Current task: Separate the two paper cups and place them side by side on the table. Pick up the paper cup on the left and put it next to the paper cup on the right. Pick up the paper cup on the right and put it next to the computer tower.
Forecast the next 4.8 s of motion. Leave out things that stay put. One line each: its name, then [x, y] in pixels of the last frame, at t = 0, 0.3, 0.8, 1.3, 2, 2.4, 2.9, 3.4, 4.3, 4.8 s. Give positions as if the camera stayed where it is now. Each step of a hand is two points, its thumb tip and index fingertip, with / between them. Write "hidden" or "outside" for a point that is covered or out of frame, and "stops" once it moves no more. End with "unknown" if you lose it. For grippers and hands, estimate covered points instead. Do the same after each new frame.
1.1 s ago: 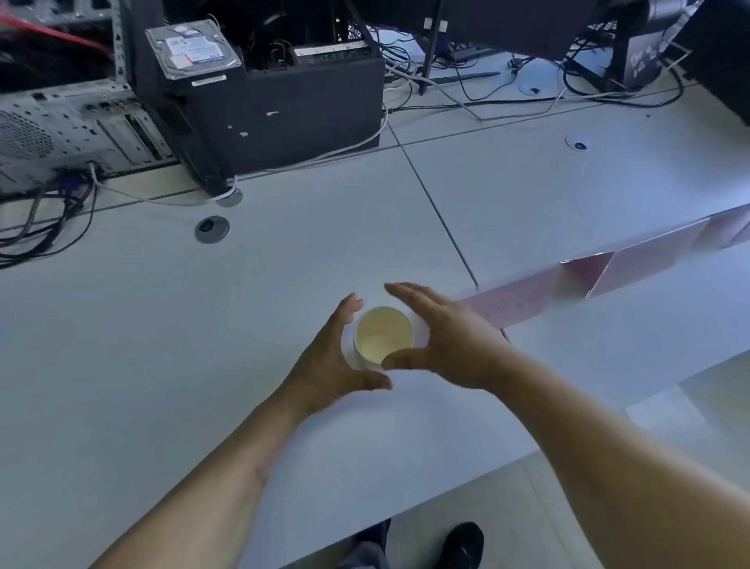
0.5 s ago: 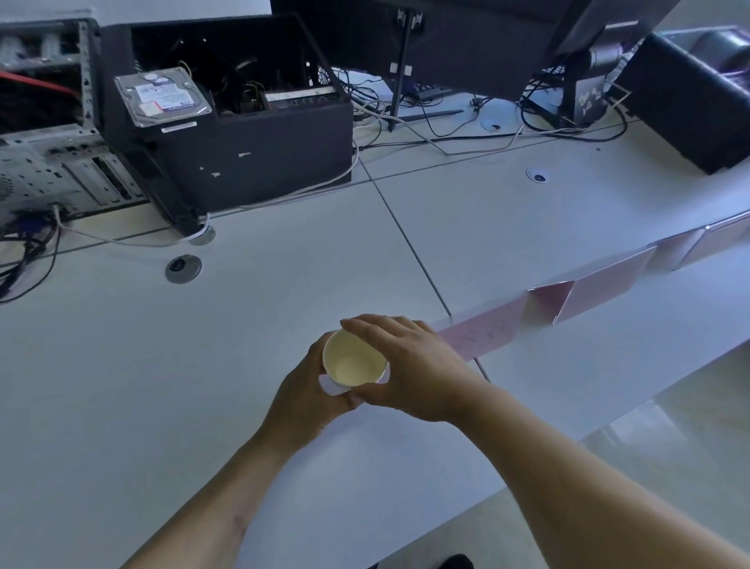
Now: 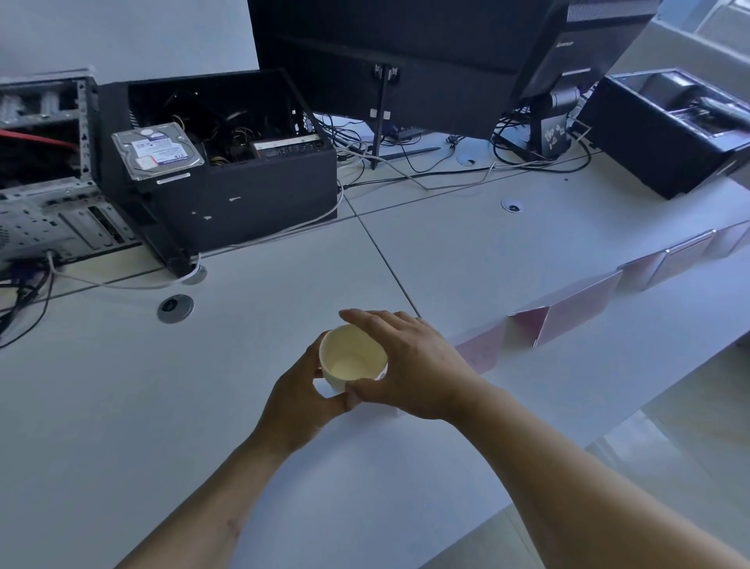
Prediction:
white paper cup: [352, 358] [368, 313] [416, 305] [411, 308] stops
white paper cup: hidden [339, 356] [331, 323] [356, 313] [477, 252] [559, 228] [597, 195] [544, 255] [535, 263] [535, 263]
white paper cup: hidden hidden hidden hidden hidden [499, 268] [522, 239] [513, 237] [536, 224] [593, 198]
left hand: [367, 393]/[348, 336] [365, 386]/[338, 321] [352, 359]/[319, 293] [377, 349]/[345, 283] [509, 283]/[476, 222] [567, 278]/[528, 225] [581, 255]/[550, 201] [563, 249]/[536, 197] [580, 236]/[539, 189] [624, 219]/[589, 179]
right hand: [344, 386]/[341, 308] [360, 341]/[364, 243] [412, 323]/[416, 261] [403, 329]/[414, 263] [496, 272]/[485, 210] [575, 247]/[569, 176] [605, 203]/[618, 148] [549, 266]/[549, 222] [570, 218]/[560, 170] [628, 197]/[622, 149]

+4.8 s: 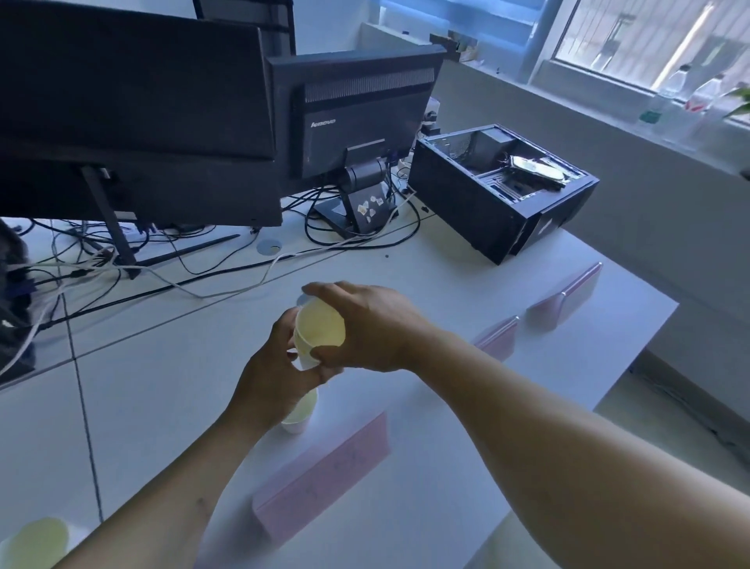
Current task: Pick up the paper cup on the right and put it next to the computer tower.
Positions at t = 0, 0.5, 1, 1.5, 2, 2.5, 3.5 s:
white paper cup: [319, 330] [439, 255] [449, 307] [447, 315] [448, 328] stops
white paper cup: hidden [382, 308] [419, 299] [429, 303] [453, 288] [487, 261] [549, 254]
left hand: [342, 366]/[303, 308] [404, 327]/[362, 282] [440, 322]/[397, 275] [449, 324]/[406, 278] [469, 313]/[426, 264] [500, 294]/[453, 242] [524, 257]/[489, 216]
right hand: [311, 353]/[304, 281] [444, 258]/[444, 200] [454, 309]/[454, 267] [448, 321]/[449, 278] [457, 298]/[439, 248] [483, 274]/[472, 222] [545, 258]/[544, 227]

